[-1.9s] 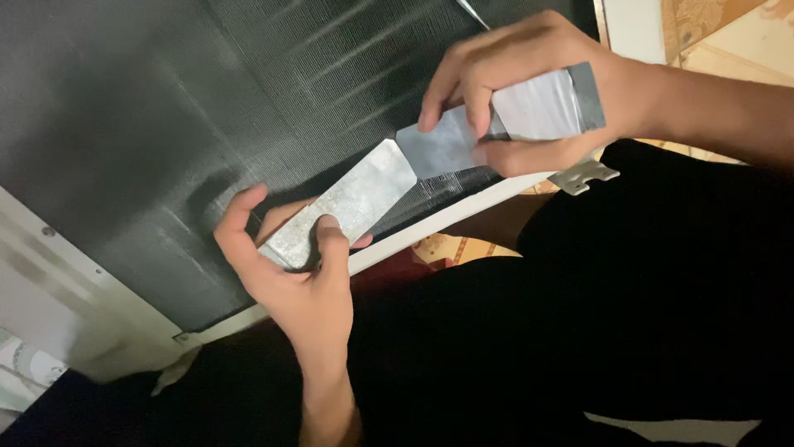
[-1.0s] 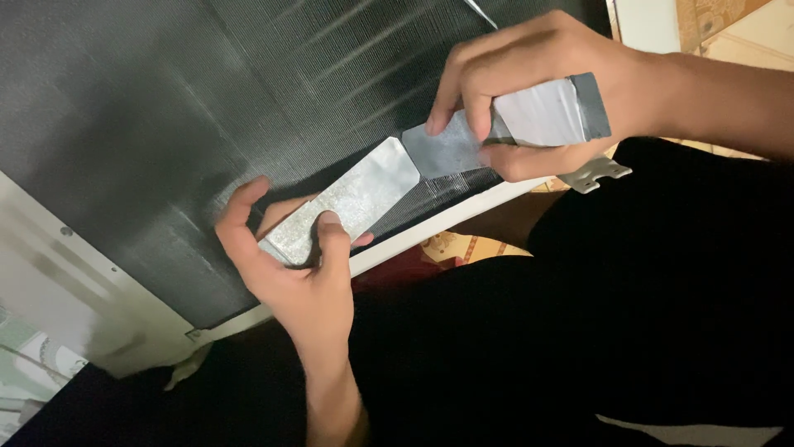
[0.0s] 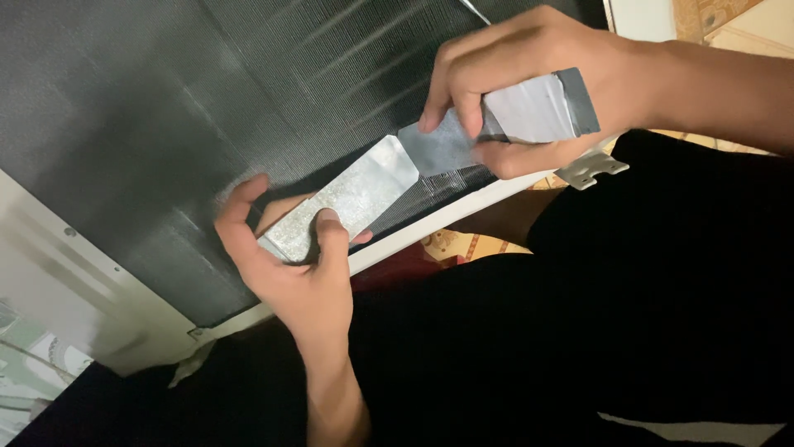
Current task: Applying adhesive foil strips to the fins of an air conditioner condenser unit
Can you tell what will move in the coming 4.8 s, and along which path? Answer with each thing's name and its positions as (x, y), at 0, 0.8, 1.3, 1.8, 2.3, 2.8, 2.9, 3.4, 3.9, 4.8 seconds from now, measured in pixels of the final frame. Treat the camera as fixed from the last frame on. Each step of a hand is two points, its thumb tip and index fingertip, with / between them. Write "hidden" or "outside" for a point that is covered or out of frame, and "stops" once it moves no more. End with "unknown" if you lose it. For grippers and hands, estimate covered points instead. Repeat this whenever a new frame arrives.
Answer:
shiny silver metal strip: (340, 201) (343, 203) (344, 202) (347, 204) (347, 203) (351, 212) (353, 210) (357, 210) (357, 214) (363, 214)
gray metal strip with white tape: (496, 120) (495, 122) (495, 122) (495, 124) (498, 130) (496, 129) (495, 129) (495, 130) (492, 134) (495, 146)
left hand: (332, 221)/(258, 179) (334, 226)/(261, 184) (338, 224)/(270, 177) (341, 227)/(274, 174) (340, 228)/(271, 172) (341, 235)/(275, 183) (344, 232)/(277, 181) (348, 232)/(280, 178) (349, 236)/(278, 180) (355, 242)/(288, 179)
right hand: (490, 156)/(495, 136) (491, 155)/(493, 136) (491, 155)/(493, 133) (494, 159)/(500, 133) (498, 159)/(500, 137) (500, 157)/(497, 137) (497, 158)/(497, 137) (497, 159)/(499, 139) (496, 163)/(496, 137) (498, 175)/(499, 145)

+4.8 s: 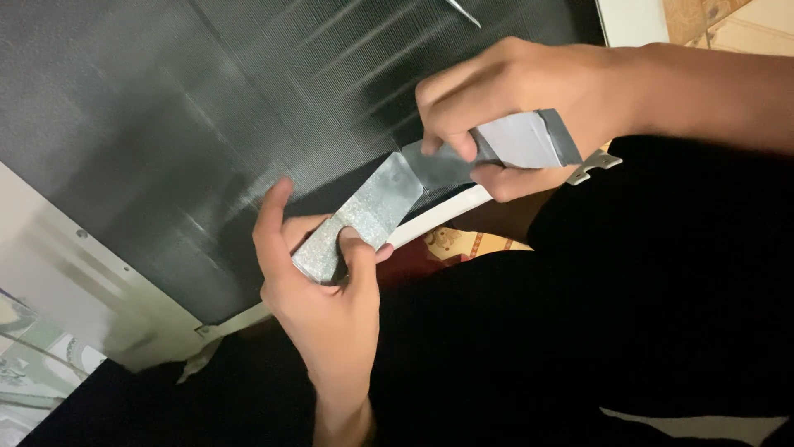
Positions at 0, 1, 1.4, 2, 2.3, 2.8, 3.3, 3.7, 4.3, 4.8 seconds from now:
shiny silver metal strip: (359, 217) (369, 228) (324, 245) (252, 273) (282, 265) (277, 268) (373, 230) (380, 222) stops
gray metal strip with white tape: (489, 147) (494, 165) (515, 115) (543, 103) (522, 125) (525, 78) (526, 85) (550, 120) (542, 130) (538, 128)
left hand: (352, 245)/(284, 184) (364, 252)/(296, 192) (314, 273)/(223, 229) (263, 280)/(192, 297) (294, 264)/(251, 268) (330, 249)/(297, 214) (440, 220)/(377, 198) (447, 220)/(384, 188) (446, 224)/(389, 179) (444, 216)/(390, 183)
right hand: (494, 176)/(493, 146) (496, 191)/(502, 164) (517, 167)/(514, 135) (491, 114)/(466, 101) (500, 204)/(435, 116) (490, 155)/(442, 100) (500, 173)/(509, 125) (523, 182)/(526, 151) (518, 182)/(520, 155) (517, 182)/(516, 153)

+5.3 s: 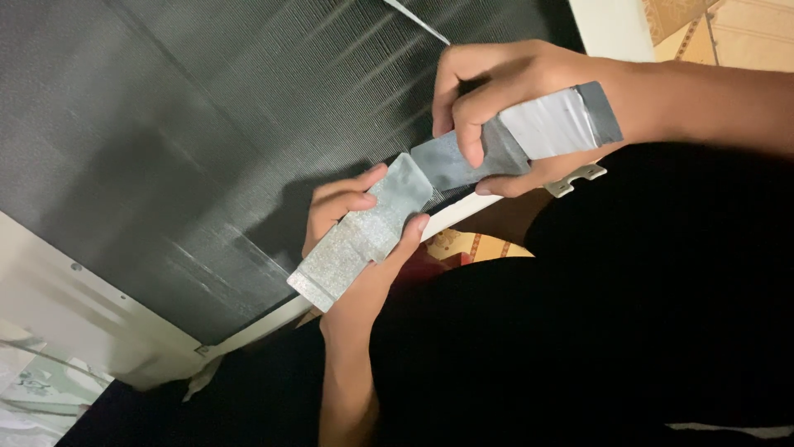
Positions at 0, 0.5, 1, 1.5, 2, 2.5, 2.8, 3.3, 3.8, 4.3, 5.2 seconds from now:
gray metal strip with white tape: (514, 138) (516, 141) (515, 135) (514, 135) (512, 131) (514, 136) (517, 141) (520, 149) (523, 155) (524, 146) (518, 146)
left hand: (426, 222)/(364, 195) (406, 205)/(366, 195) (406, 202)/(368, 197) (405, 200)/(367, 197) (401, 195)/(365, 192) (409, 199)/(373, 196) (416, 205)/(380, 203) (412, 204)/(382, 199) (412, 206)/(377, 203) (401, 203)/(366, 201) (411, 205)/(375, 201)

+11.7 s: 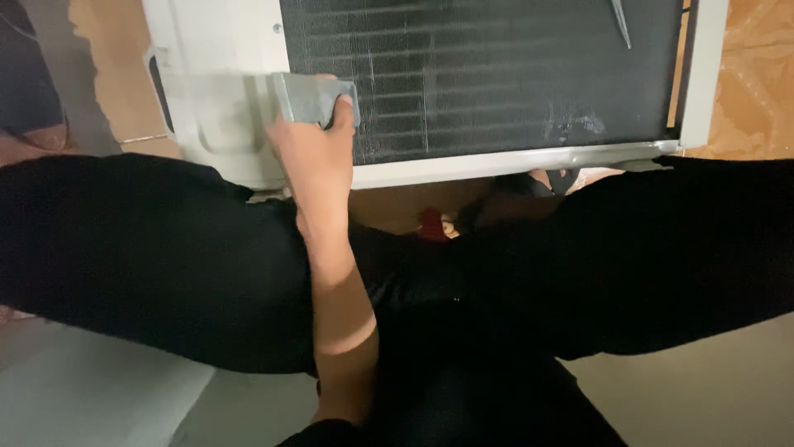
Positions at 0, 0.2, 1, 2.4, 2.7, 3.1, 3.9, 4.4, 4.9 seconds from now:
shiny silver metal strip: (315, 99) (314, 103) (313, 95) (312, 91) (310, 91) (318, 96) (322, 96) (330, 106) (339, 121)
gray metal strip with white tape: hidden hidden (419, 95) (417, 89) (416, 87) (419, 93) (418, 99) (413, 111) (415, 122)
left hand: (343, 104)/(332, 86) (343, 105)/(328, 98) (341, 96)/(332, 85) (345, 99)/(337, 83) (342, 99)/(338, 81) (346, 105)/(342, 84) (350, 99)/(336, 84) (350, 109)/(346, 104) (351, 118)/(352, 126)

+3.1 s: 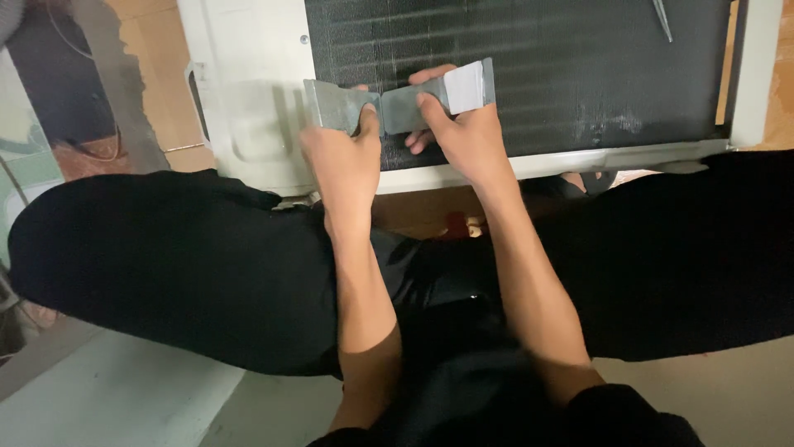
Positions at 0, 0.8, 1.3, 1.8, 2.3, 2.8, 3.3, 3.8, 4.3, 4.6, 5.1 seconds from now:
shiny silver metal strip: (340, 107) (344, 107) (352, 115) (361, 129) (364, 130) (364, 129) (402, 124) (405, 124) (407, 121) (409, 119) (394, 117)
gray metal strip with white tape: (438, 97) (437, 103) (432, 115) (435, 126) (437, 119) (488, 106) (488, 106) (474, 105) (483, 96) stops
left hand: (367, 113)/(362, 94) (371, 108)/(357, 94) (371, 117)/(367, 112) (372, 126)/(374, 133) (379, 132)/(375, 126) (385, 125)/(379, 109) (420, 117)/(415, 102) (424, 117)/(413, 105) (425, 114)/(408, 101) (425, 115)/(408, 102) (418, 109)/(410, 76)
right hand: (424, 103)/(416, 81) (423, 112)/(410, 90) (422, 123)/(411, 100) (424, 131)/(406, 114) (424, 129)/(408, 112) (471, 102)/(456, 96) (454, 114)/(461, 91) (451, 120)/(451, 97) (452, 122)/(456, 94) (452, 123)/(457, 93) (455, 124)/(456, 102)

